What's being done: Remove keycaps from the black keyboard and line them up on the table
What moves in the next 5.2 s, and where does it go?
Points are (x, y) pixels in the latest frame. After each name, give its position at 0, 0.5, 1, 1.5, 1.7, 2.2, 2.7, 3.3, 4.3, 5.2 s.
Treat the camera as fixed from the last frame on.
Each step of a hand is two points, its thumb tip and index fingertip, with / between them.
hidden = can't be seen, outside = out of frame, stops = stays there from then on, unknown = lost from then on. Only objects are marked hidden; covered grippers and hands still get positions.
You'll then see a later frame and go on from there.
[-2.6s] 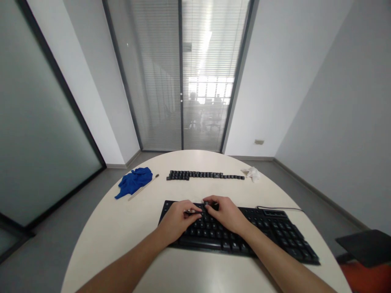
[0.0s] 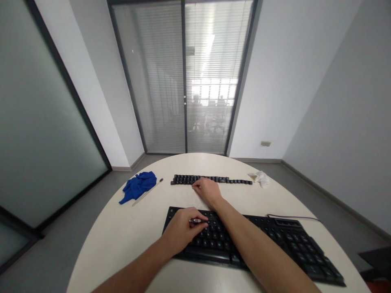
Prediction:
black wire keycap puller: (197, 221) (197, 220) (197, 221) (197, 221) (196, 220) (197, 217) (200, 214) (203, 214) (199, 215) (199, 216)
right hand: (196, 186)/(193, 187) (198, 186)/(197, 187) (199, 186)/(197, 187) (198, 186)/(196, 188) (200, 189)/(198, 190) (223, 220)/(217, 213) (220, 219)/(215, 211) (219, 219)/(213, 213) (212, 223)/(210, 218) (212, 225)/(211, 223)

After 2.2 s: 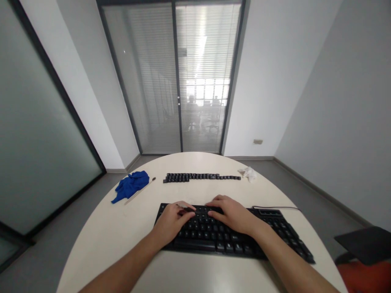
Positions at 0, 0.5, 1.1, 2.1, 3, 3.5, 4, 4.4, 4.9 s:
black wire keycap puller: (186, 210) (189, 207) (192, 207) (187, 208) (187, 209) (185, 202) (187, 207) stops
right hand: (210, 212)/(205, 206) (207, 211)/(203, 205) (206, 211)/(201, 206) (199, 215)/(198, 211) (199, 217)/(199, 214) (198, 224)/(194, 211) (203, 218)/(195, 210) (201, 219)/(195, 212) (199, 217)/(197, 210)

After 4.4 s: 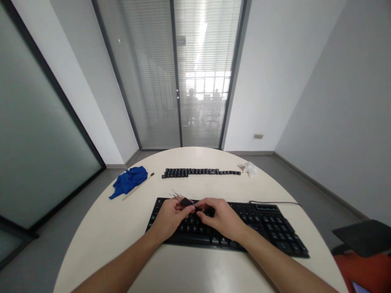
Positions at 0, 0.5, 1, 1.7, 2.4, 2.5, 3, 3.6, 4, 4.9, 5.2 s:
black wire keycap puller: (186, 203) (188, 205) (188, 208) (186, 209) (186, 210) (186, 210) (186, 209) (186, 209) (187, 207) (198, 203) (192, 199)
black keycap: (197, 209) (199, 208) (202, 199) (197, 183) (190, 175) stops
left hand: (195, 207)/(192, 208) (195, 209)/(197, 210) (197, 211)/(198, 210) (197, 211)/(198, 212) (197, 211)/(198, 212) (197, 212)/(198, 212) (197, 212)/(199, 212) (197, 212)/(199, 211) (197, 211)/(198, 210) (202, 208)/(197, 215) (199, 204)/(196, 210)
right hand: (200, 215)/(194, 208) (198, 213)/(196, 207) (204, 204)/(201, 196) (201, 185)/(195, 180) (194, 176)/(191, 173) (194, 176)/(191, 172) (193, 176)/(190, 172) (193, 177)/(190, 172) (201, 190)/(196, 181) (209, 216)/(202, 205) (208, 217)/(202, 211)

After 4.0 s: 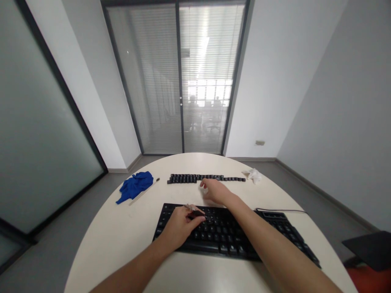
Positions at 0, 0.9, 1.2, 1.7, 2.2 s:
black wire keycap puller: (195, 213) (205, 209) (199, 205) (204, 209) (197, 203)
left hand: (205, 217)/(206, 217) (210, 215)/(204, 221) (207, 210)/(204, 216) (208, 214)/(204, 220) (206, 207)/(203, 211)
right hand: (206, 196)/(201, 187) (217, 223)/(209, 211) (216, 223)/(210, 217) (216, 224)/(211, 217) (213, 226)/(208, 216)

